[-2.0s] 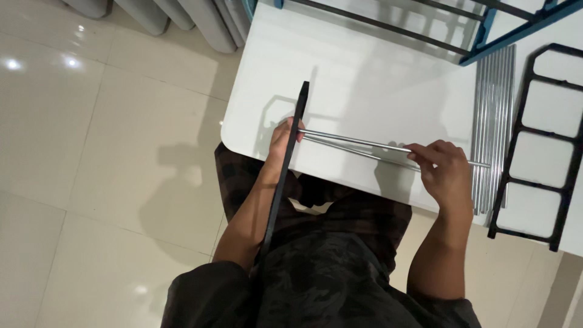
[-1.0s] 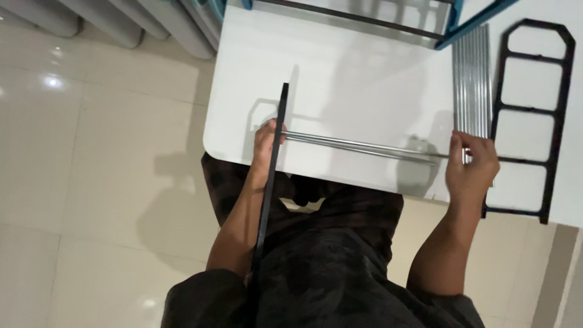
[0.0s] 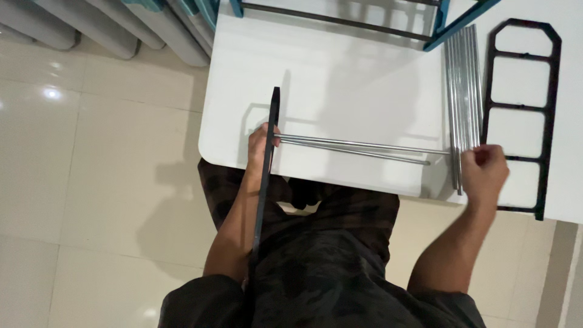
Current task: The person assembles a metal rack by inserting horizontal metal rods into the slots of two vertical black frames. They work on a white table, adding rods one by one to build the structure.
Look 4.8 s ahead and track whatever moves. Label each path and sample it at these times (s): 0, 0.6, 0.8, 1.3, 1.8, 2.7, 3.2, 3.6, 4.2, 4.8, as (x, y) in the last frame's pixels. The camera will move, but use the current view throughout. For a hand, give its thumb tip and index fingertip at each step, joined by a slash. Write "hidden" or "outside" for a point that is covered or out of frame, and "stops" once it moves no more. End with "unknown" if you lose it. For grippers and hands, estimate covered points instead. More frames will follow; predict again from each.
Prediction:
silver metal rod: (477, 102) (408, 127) (387, 145) (374, 142) (375, 145) (375, 150) (374, 149) (375, 147) (375, 148) (371, 152)
left hand: (263, 123)/(278, 137) (262, 120)/(278, 139) (262, 120)/(279, 137) (264, 121)/(280, 134) (265, 121)/(280, 122) (261, 118)/(275, 127) stops
right hand: (469, 158)/(472, 150) (442, 157)/(446, 151) (413, 157)/(414, 146) (399, 151)/(400, 140) (399, 154)/(401, 144) (399, 159)/(402, 148) (397, 157)/(398, 147) (398, 155)/(399, 146) (398, 157)/(399, 146) (395, 162)/(396, 151)

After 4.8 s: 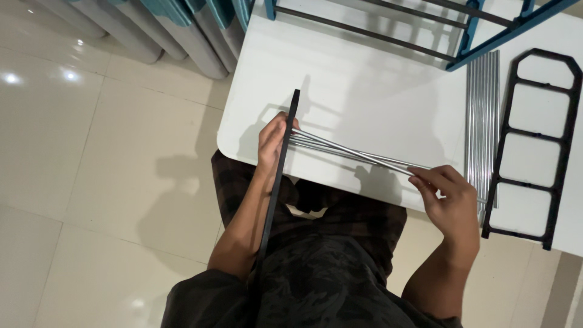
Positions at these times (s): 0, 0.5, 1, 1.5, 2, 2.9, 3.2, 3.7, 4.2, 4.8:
black plastic side frame: (278, 178) (277, 178) (275, 180) (274, 180) (261, 184) (263, 180) stops
black plastic side frame: (534, 140) (534, 140) (534, 140) (534, 140) (534, 140) (549, 146) (565, 147) outside (549, 165) (474, 171)
silver metal rod: (364, 161) (364, 162) (363, 163) (362, 160) (351, 147) stops
silver metal rod: (373, 155) (374, 157) (372, 154) (374, 156) (371, 140) (379, 135) stops
silver metal rod: (388, 166) (386, 166) (390, 149) (384, 150) (371, 135) (374, 132) stops
left hand: (282, 121)/(296, 131) (281, 121)/(296, 129) (278, 120)/(292, 130) (276, 120)/(284, 131) (252, 118)/(262, 128) (253, 116)/(262, 127) stops
right hand: (411, 178)/(413, 168) (410, 176)/(411, 165) (419, 154)/(412, 148) (422, 160)/(431, 147) (523, 187)/(528, 180) (557, 189)/(574, 189) (579, 195)/outside outside/(572, 239) (514, 232)/(519, 218) (455, 227)/(461, 197)

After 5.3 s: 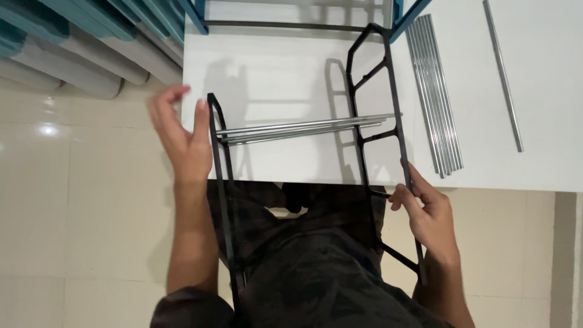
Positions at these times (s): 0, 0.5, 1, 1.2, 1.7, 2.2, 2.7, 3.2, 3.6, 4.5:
black plastic side frame: (381, 141) (403, 145) (403, 155) (399, 153) (399, 151) (383, 149) (387, 163) (388, 166) (388, 166) (391, 162)
silver metal rod: (304, 134) (304, 134) (297, 128) (295, 124) (296, 124) (295, 121) (290, 119) stops
silver metal rod: (305, 129) (305, 129) (305, 129) (305, 129) (305, 129) (305, 129) (305, 129) (305, 129) (280, 104) (288, 103)
left hand: (203, 98)/(187, 89) (352, 176)/(356, 165) (363, 144)/(367, 124) (360, 128)/(355, 110) (360, 123)/(359, 115) (360, 121)/(359, 113) (359, 116)/(358, 110) (359, 119)/(359, 112) (360, 107)/(363, 93) (368, 113)/(373, 103)
right hand: (400, 187)/(404, 160) (409, 187)/(417, 164) (409, 195)/(422, 171) (403, 189)/(412, 163) (398, 129)/(395, 126) (378, 113)/(382, 108) (373, 127)/(378, 113) (372, 127)/(373, 115) (372, 127)/(375, 115) (377, 126)/(376, 114)

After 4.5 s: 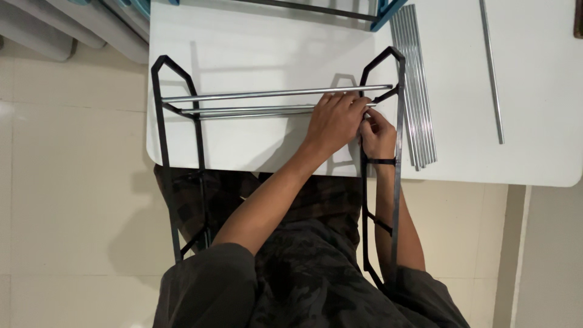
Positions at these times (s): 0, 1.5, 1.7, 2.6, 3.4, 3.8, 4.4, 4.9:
left hand: (358, 110)/(363, 100) (361, 110)/(366, 99) (361, 109)/(364, 100) (362, 104)/(361, 104) (381, 98)/(386, 88) (369, 92)/(383, 76) (373, 93)/(386, 77) (381, 90)/(385, 80)
right hand: (365, 122)/(364, 109) (364, 123)/(365, 109) (364, 123)/(365, 110) (382, 114)/(378, 101) (398, 92)/(401, 76) (393, 90)/(397, 71) (396, 94)/(398, 73) (396, 96)/(398, 76)

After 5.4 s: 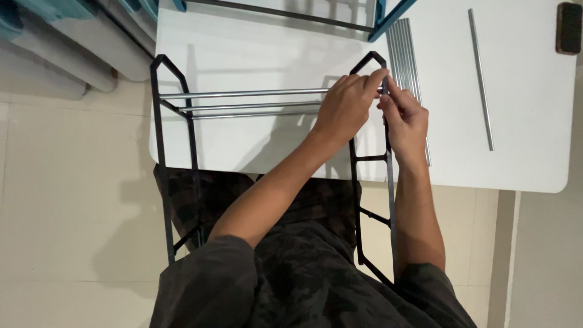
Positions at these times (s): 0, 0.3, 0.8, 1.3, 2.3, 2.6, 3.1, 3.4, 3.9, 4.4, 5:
black plastic side frame: (372, 159) (372, 157) (373, 155) (368, 154) (379, 146) stops
silver metal rod: (272, 92) (274, 80) stops
silver metal rod: (481, 79) (481, 79) (481, 79) (481, 79) (495, 81) (502, 66) (312, 123) (273, 139) (265, 160) (284, 167) (282, 164)
left hand: (372, 94)/(384, 76) (346, 120)/(353, 113) (337, 100)/(339, 94) (323, 115)/(330, 103) (323, 110)/(332, 99) (323, 144)/(330, 140) (281, 247)/(289, 238) (240, 286)/(252, 262) (173, 191)/(171, 182) (188, 167)/(189, 155) (186, 166)/(188, 157)
right hand: (384, 98)/(385, 80) (391, 94)/(387, 79) (377, 102)/(367, 98) (383, 110)/(380, 98) (482, 144)/(486, 139) (501, 150)/(503, 145) (369, 214)/(366, 193) (329, 185)/(327, 177) (319, 169)/(311, 161) (327, 168)/(315, 158) (330, 173)/(314, 157)

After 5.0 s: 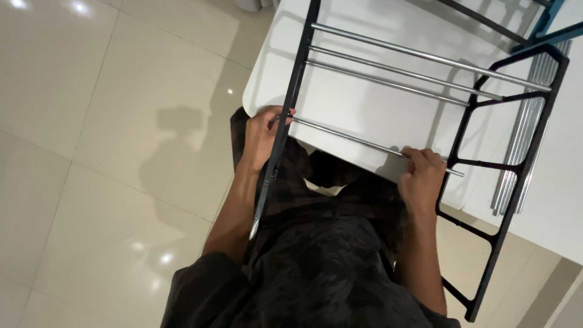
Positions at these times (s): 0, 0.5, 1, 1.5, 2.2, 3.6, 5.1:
black plastic side frame: (486, 166) (486, 166) (486, 166) (486, 166) (486, 166) (495, 147) (496, 147)
left hand: (287, 118)/(292, 110) (286, 120)/(292, 112) (287, 120)/(292, 113) (284, 117)/(289, 112) (312, 151)/(311, 149) (392, 144)/(398, 140) (394, 143)/(399, 140)
right hand: (415, 173)/(404, 152) (413, 170)/(403, 151) (418, 159)/(407, 149) (414, 148)/(405, 139) (435, 160)/(440, 156) (459, 152)/(461, 147) (458, 153)/(462, 146)

